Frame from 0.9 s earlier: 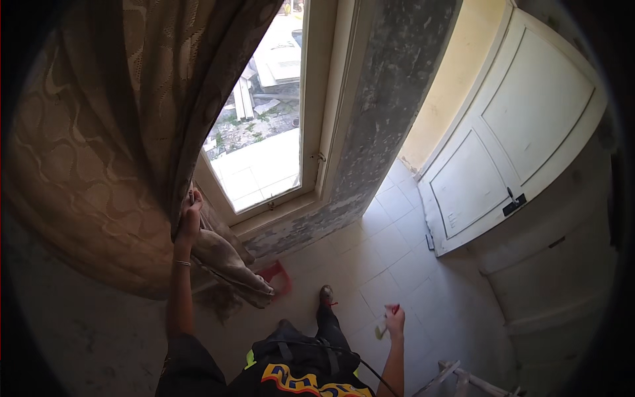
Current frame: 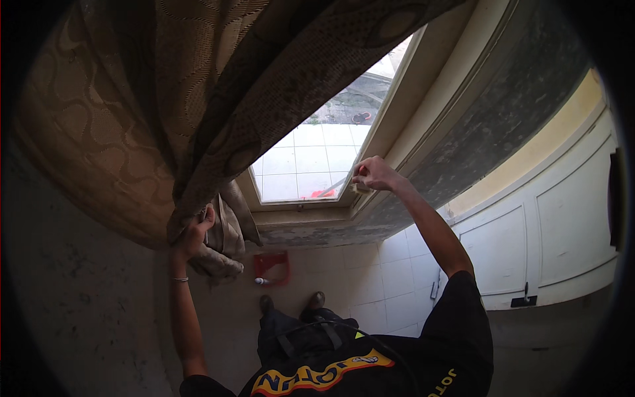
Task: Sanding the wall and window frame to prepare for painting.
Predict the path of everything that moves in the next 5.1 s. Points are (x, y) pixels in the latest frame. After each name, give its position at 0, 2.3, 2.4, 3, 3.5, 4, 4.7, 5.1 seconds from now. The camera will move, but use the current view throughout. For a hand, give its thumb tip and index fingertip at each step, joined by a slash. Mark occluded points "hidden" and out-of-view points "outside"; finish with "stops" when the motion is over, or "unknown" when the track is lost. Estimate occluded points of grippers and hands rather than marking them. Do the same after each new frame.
paintbrush with red-tipped handle: (360, 182) outside outside outside hidden hidden hidden hidden
left hand: (209, 211)/(213, 193) outside outside outside unknown
right hand: (359, 180)/(358, 177) outside outside unknown

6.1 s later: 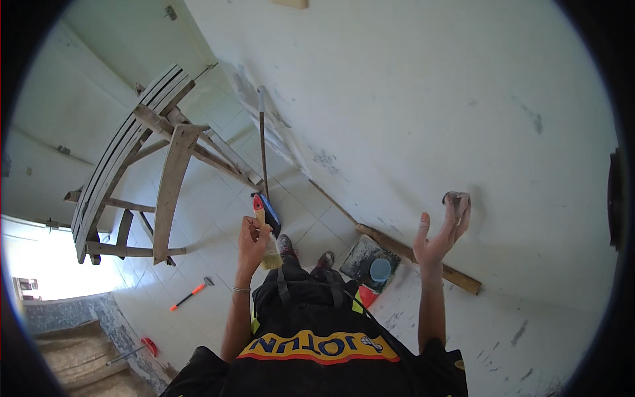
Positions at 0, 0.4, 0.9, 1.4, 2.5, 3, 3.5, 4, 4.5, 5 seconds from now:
paintbrush with red-tipped handle: (265, 231) (242, 230) (214, 217) (241, 219) (238, 227) (231, 226) (232, 227) (233, 229) (225, 229) (221, 235)
folded gray sandpaper: (456, 201) (441, 174) (386, 153) (384, 122) (364, 84) (350, 76) (320, 80) (315, 77) (311, 69) (324, 44)
left hand: (267, 226)/(258, 227) (243, 225)/(236, 225) (215, 213)/(211, 212) (241, 213)/(237, 213) (240, 223)/(235, 223) (232, 221)/(229, 221) (233, 223)/(229, 223) (233, 225)/(229, 224) (226, 226)/(222, 225) (222, 231)/(219, 230)
right hand: (429, 214)/(448, 198) (413, 191)/(431, 170) (364, 179)/(372, 151) (364, 147)/(370, 120) (349, 117)/(350, 85) (342, 112)/(332, 76) (321, 105)/(311, 85) (318, 98)/(308, 82) (313, 94)/(302, 72) (316, 86)/(308, 55)

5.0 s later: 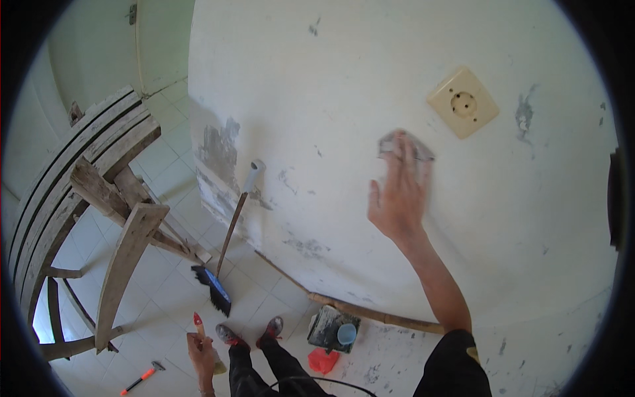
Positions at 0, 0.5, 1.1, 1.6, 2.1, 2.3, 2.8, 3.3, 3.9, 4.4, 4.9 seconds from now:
paintbrush with red-tipped handle: (207, 344) (207, 349) (212, 364) (219, 364) (229, 366) (232, 361) (227, 363) (210, 349) (226, 295) (257, 305) (307, 320)
folded gray sandpaper: (405, 148) (360, 188) (354, 226) (357, 242) (343, 236) (344, 240) (379, 240) (420, 259) (520, 296) (540, 274) (590, 225)
left hand: (207, 339)/(202, 338) (206, 346)/(201, 347) (211, 360)/(207, 361) (218, 360)/(214, 362) (228, 361)/(225, 362) (231, 358)/(227, 359) (226, 359)/(222, 360) (212, 344)/(207, 342) (232, 295)/(225, 298) (260, 310)/(255, 319) (313, 316)/(308, 315)
right hand: (377, 192)/(384, 154) (357, 216)/(353, 189) (354, 246)/(347, 221) (358, 260)/(348, 244) (343, 256)/(333, 235) (348, 261)/(335, 240) (374, 262)/(370, 241) (405, 281)/(411, 261) (493, 310)/(515, 296) (516, 287)/(537, 273) (571, 241)/(586, 229)

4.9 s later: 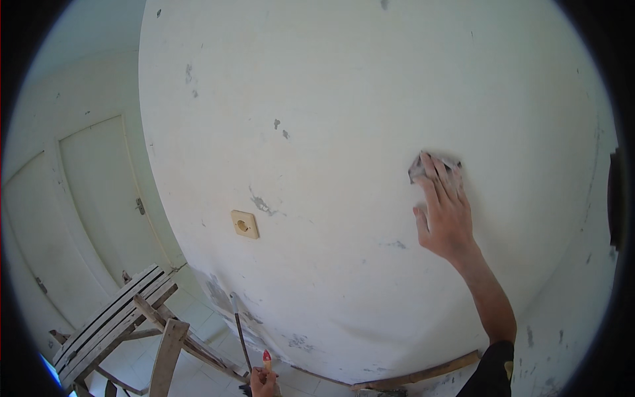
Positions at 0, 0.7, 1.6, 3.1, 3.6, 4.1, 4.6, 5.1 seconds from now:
paintbrush with red-tipped handle: (268, 375) (258, 367) (245, 355) (225, 373) (230, 374) (237, 370) (240, 374) (234, 375)
folded gray sandpaper: (434, 168) (374, 152) (295, 61) (259, 141) (236, 160) (219, 176) (208, 172) (207, 173)
left hand: (271, 372)/(268, 372) (259, 366)/(261, 367) (247, 357)/(249, 358) (225, 368)/(220, 368) (231, 369)/(226, 368) (237, 367)/(233, 367) (241, 370)/(237, 370) (233, 371)/(229, 371)
right hand: (423, 210)/(423, 182) (371, 190)/(359, 164) (295, 101)/(282, 70) (272, 169)/(248, 148) unknown

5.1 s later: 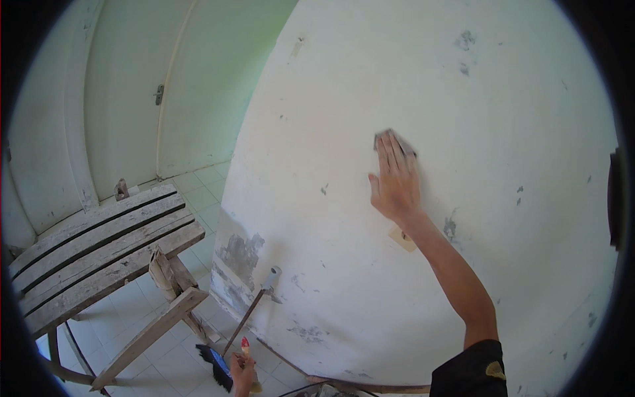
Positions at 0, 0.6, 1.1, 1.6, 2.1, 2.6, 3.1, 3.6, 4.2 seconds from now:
paintbrush with red-tipped handle: (250, 365) (237, 370) (241, 367) (223, 378) (272, 371) (328, 355) (356, 376) (362, 386) (365, 395)
folded gray sandpaper: (394, 144) (389, 174) (387, 148) (346, 268) (477, 299) (531, 320) (524, 321) (541, 308) (537, 310)
left hand: (250, 360)/(244, 359) (238, 362)/(235, 363) (241, 361)/(235, 361) (224, 371)/(216, 370) (248, 348)/(246, 347) (329, 359)/(326, 361) (358, 379)/(354, 381) (363, 390)/(358, 393) (367, 394)/(365, 395)
right hand: (375, 172)/(384, 136) (377, 202)/(381, 168) (372, 181)/(376, 145) (350, 298)/(338, 273) (451, 324)/(466, 299) (511, 332)/(529, 316) (507, 331)/(524, 317) (525, 318)/(542, 306) (524, 316)/(542, 305)

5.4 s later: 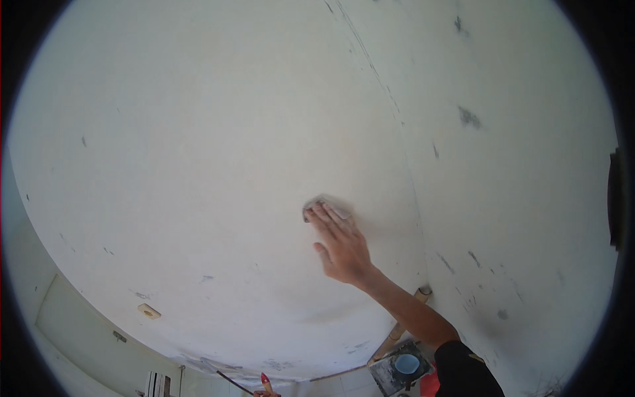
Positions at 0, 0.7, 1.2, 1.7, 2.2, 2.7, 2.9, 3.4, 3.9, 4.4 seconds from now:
paintbrush with red-tipped handle: (268, 386) (251, 370) (245, 366) hidden hidden hidden hidden hidden (130, 393) (147, 387)
folded gray sandpaper: (326, 210) (331, 106) (283, 89) (266, 57) (236, 43) (196, 130) (166, 117) (125, 150) (110, 171) (111, 96)
left hand: (276, 393)/(274, 395) (259, 382)/(257, 384) (252, 371)/(251, 375) outside unknown
right hand: (319, 239)/(314, 204) (315, 140)/(317, 99) (277, 125)/(270, 82) (254, 97)/(252, 54) (228, 82)/(219, 48) (211, 162)/(183, 137) (182, 153)/(158, 127) (139, 177)/(121, 153) (122, 191)/(105, 171) (114, 122)/(106, 98)

